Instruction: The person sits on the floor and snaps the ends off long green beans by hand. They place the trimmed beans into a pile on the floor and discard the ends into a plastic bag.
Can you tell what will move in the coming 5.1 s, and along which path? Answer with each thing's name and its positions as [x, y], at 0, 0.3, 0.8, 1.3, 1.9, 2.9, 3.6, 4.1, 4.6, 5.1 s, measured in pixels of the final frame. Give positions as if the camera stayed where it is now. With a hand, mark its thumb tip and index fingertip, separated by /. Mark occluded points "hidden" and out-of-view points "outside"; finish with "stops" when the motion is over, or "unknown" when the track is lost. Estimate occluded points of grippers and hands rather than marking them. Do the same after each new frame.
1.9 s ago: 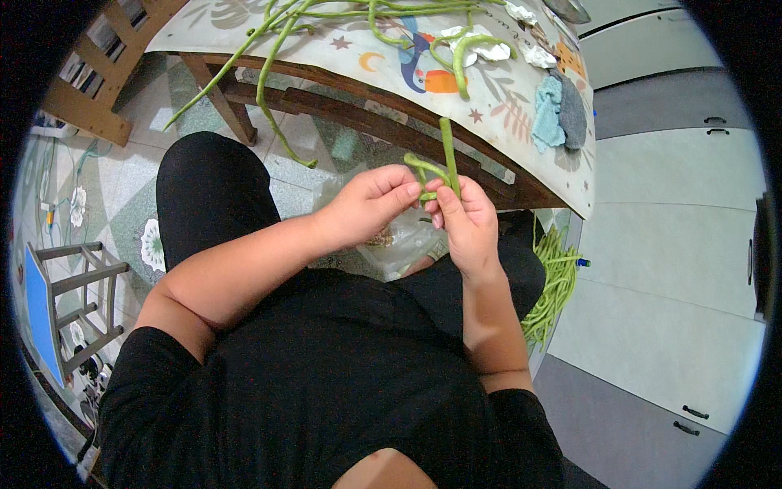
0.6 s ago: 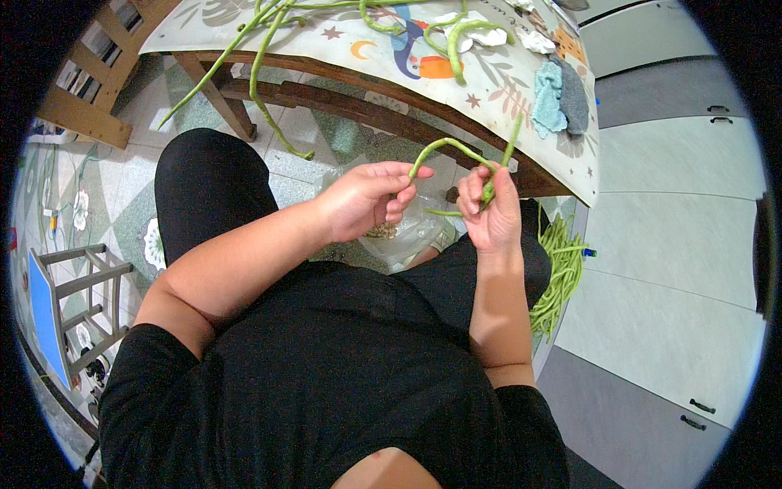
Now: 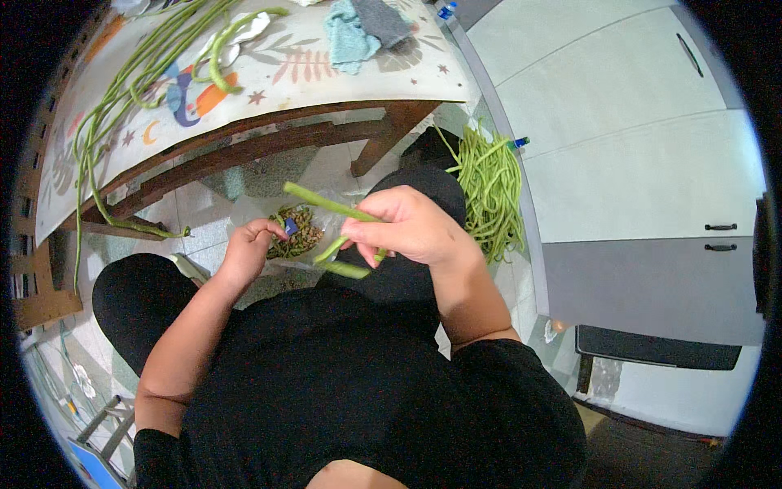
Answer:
long green bean: [360, 216] [526, 150] [522, 174] hidden hidden hidden hidden hidden hidden hidden
thick pale green bean: [217, 44] [217, 44] [217, 44] [217, 44] [217, 50] [272, 108] [287, 104] [290, 128] [530, 142] [516, 190]
left hand: [269, 231]/[283, 226] [280, 238]/[288, 230] [281, 236]/[285, 230] [288, 234]/[293, 238] [278, 212]/[287, 212] [252, 208]/[263, 225] [266, 209]/[276, 222] [272, 213]/[277, 208] [263, 220]/[270, 215] [275, 219]/[282, 217]
right hand: [352, 226]/[349, 241] [521, 151]/[510, 154] [517, 178]/[518, 185] [520, 134]/[514, 132] [233, 83]/[247, 75] [278, 209]/[270, 199] [294, 193]/[281, 198] [315, 219]/[302, 218] [520, 173]/[521, 166] [500, 209]/[507, 208]

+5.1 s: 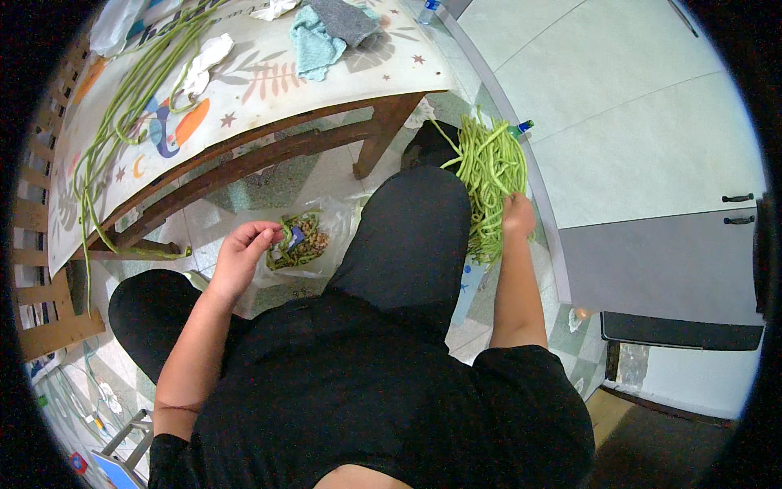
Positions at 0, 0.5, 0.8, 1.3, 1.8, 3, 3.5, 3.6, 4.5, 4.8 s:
thin curved green bean: [183, 73] [183, 73] [183, 73] [183, 73] [184, 76] [244, 98] [312, 2] outside [234, 106] [232, 121]
pair of long green beans: [114, 126] [114, 126] [114, 126] [114, 126] [114, 126] [114, 126] [114, 126] [114, 126] [162, 154] [180, 152]
left hand: [268, 231]/[276, 228] [262, 235]/[272, 232] [266, 236]/[274, 233] [278, 237]/[282, 235] [260, 227]/[269, 226] [237, 223]/[249, 210] [236, 213]/[244, 210] [206, 205]/[216, 200] [200, 198]/[229, 179] [242, 220]/[268, 212]
right hand: [507, 198]/[514, 197] [507, 189]/[514, 189] [493, 196]/[501, 195] [479, 148]/[482, 146] [206, 107]/[204, 100] [225, 78]/[210, 88] outside/[283, 1] outside/[302, 12] [211, 120]/[210, 156] [195, 148]/[194, 161]

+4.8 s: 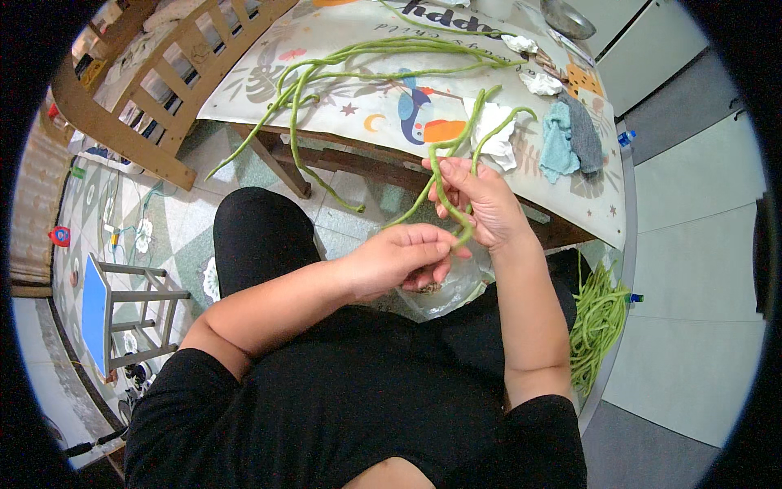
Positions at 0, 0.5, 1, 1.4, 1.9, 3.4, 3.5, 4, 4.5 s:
thin curved green bean: [475, 159] [470, 161] [468, 159] [480, 159] [470, 156] [589, 210] [593, 214] [423, 287] [385, 235]
pair of long green beans: [442, 156] [436, 152] [440, 149] [450, 151] [439, 163] [573, 182] [575, 175] [410, 261] [394, 203]
left hand: [448, 248]/[466, 256] [465, 239]/[466, 255] [453, 239]/[472, 247] [406, 223]/[422, 219] [410, 231]/[427, 240] [427, 253]/[434, 252] [434, 252]/[437, 253] [409, 190]/[442, 177] [395, 194]/[428, 184]
right hand: [448, 160]/[431, 164] [431, 178]/[429, 176] [437, 168]/[438, 174] [449, 161]/[458, 183] [437, 173]/[443, 196] [588, 185]/[563, 169] [576, 189]/[549, 177] [417, 300]/[425, 287] [442, 228]/[413, 232]

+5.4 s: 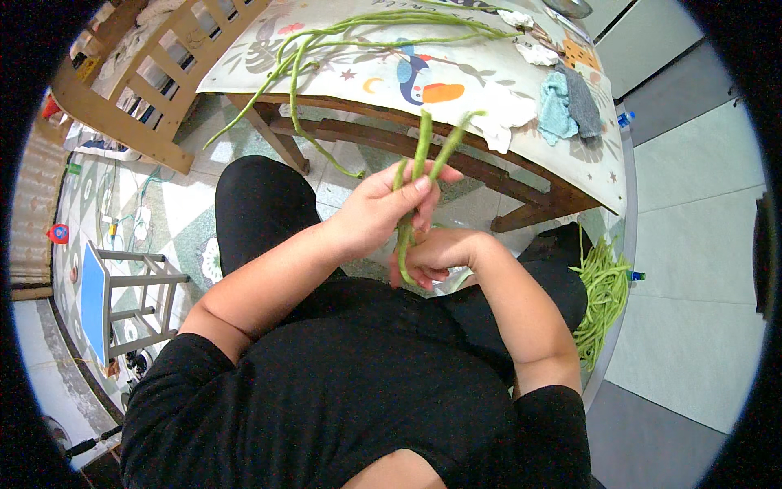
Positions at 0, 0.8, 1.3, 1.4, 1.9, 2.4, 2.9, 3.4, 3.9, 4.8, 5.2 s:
thick pale green bean: hidden hidden hidden hidden hidden hidden [590, 284] [621, 273] [486, 240] [459, 238] [458, 238]
thin curved green bean: [408, 214] [405, 191] [664, 309] [662, 306] [611, 305] hidden hidden hidden hidden hidden hidden
pair of long green beans: [415, 189] [392, 174] [673, 302] [670, 300] [615, 305] hidden hidden hidden hidden hidden hidden
left hand: [428, 181]/[453, 181] [351, 118]/[382, 108] [427, 180]/[448, 188] [433, 183]/[452, 194] [444, 203]/[454, 211] [431, 209]/[441, 213] [424, 210]/[433, 214] [431, 214]/[440, 217] [478, 242]/[495, 238] [456, 238]/[469, 222] [451, 236]/[462, 223]
right hand: [402, 268]/[405, 278] [403, 214]/[405, 193] [671, 298]/[669, 284] [665, 304]/[660, 296] [604, 308]/[615, 306] [599, 294]/[605, 294] [576, 289]/[580, 295] [600, 295]/[606, 295] [522, 321]/[528, 305] [510, 299]/[519, 283] [523, 298]/[536, 282]

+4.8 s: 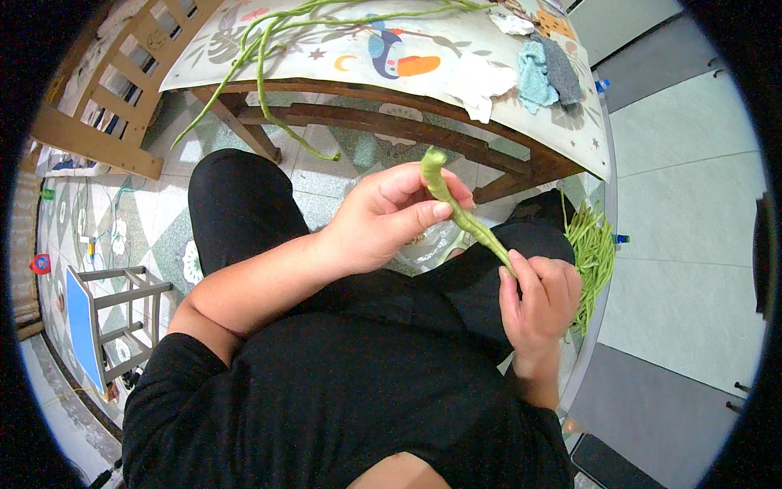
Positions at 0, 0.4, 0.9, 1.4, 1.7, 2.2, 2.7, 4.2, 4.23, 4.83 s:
thick pale green bean: [457, 213] [457, 213] [459, 228] [429, 228] [482, 183] [421, 206] [401, 240] stops
clear plastic bag of bean scraps: [422, 251] [422, 251] [422, 251] [422, 251] [422, 251] [401, 232] [394, 229] [409, 232] stops
long green bean: hidden hidden hidden hidden hidden hidden hidden outside outside [311, 3]
left hand: [451, 213]/[463, 195] [446, 210]/[454, 196] [448, 225]/[447, 212] [420, 229]/[429, 211] [428, 197]/[435, 173] [381, 237]/[383, 208] [380, 204]/[378, 181] outside outside [227, 4]/[216, 7]
right hand: [507, 271]/[517, 254] [521, 269]/[534, 252] [453, 248]/[461, 223] [426, 239]/[416, 229] [463, 197]/[467, 178] [415, 213]/[413, 208] [402, 210]/[402, 203] [384, 193]/[382, 182] stops

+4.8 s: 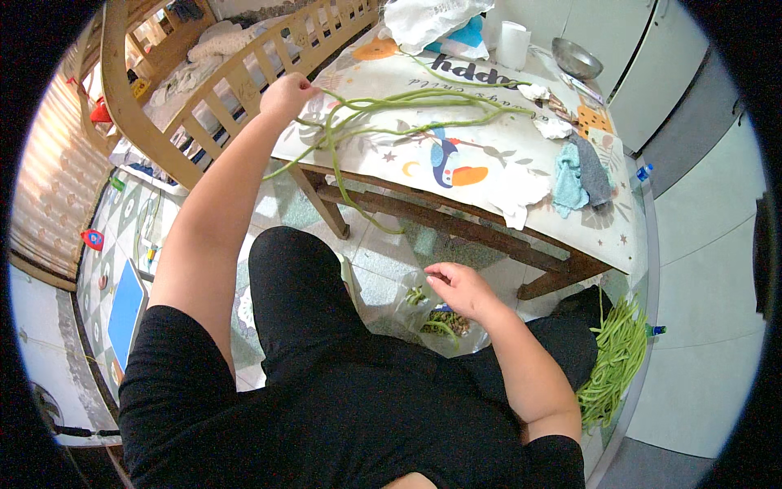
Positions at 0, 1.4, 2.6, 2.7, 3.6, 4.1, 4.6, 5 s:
long green bean: [385, 103] [479, 192] [445, 188] [444, 185] [467, 247] [505, 253] [508, 246] [503, 256]
long green bean: [330, 137] [330, 137] [330, 137] [330, 137] [330, 137] [372, 141] [413, 144] [451, 254]
wavy long green bean: [428, 127] [428, 127] [428, 127] [428, 127] [428, 127] [445, 131] [478, 162] [481, 241]
left hand: [315, 90]/[306, 89] [450, 275]/[465, 277] [430, 169]/[450, 177] [430, 143]/[450, 154] [451, 127]/[515, 150] [389, 126]/[379, 119] [418, 150]/[420, 135] [432, 275]/[434, 255]
right hand: [430, 280]/[429, 272] [506, 210]/[492, 212] [466, 249]/[461, 251] [459, 270]/[455, 270] [438, 274]/[440, 266] [490, 247]/[472, 276] [498, 235]/[473, 256] [518, 218]/[493, 200]

